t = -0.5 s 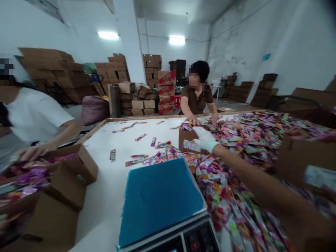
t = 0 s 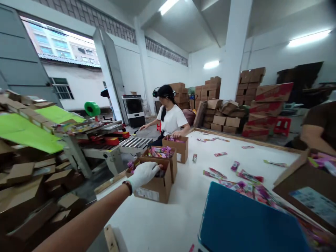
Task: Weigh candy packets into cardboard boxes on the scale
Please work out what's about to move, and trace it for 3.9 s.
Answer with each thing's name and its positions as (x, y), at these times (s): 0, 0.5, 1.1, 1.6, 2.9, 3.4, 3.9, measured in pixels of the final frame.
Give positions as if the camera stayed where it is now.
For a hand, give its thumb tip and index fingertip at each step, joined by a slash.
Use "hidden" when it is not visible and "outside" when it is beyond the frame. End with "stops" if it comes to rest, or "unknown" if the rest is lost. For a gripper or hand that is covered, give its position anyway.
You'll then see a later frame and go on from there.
open cardboard box of candy: (307, 210) (266, 238) (270, 232) stops
purple candy packet: hidden hidden hidden hidden hidden (244, 171) outside
left hand: (159, 165)/(156, 170) (177, 211)/(178, 200) (159, 232)/(160, 223) (158, 233)/(160, 223) (163, 212)/(163, 203) (163, 238)/(165, 230) (168, 244)/(169, 234)

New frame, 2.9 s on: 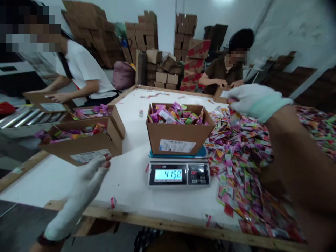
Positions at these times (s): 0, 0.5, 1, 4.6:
purple candy packet: hidden (166, 101) (220, 124) hidden
left hand: (107, 163)/(108, 159) (117, 181)/(119, 177) (123, 181)/(124, 176) (117, 184)/(115, 176)
right hand: (231, 103)/(225, 103) (165, 111)/(169, 109) (218, 105)/(219, 93) (190, 109)/(190, 104)

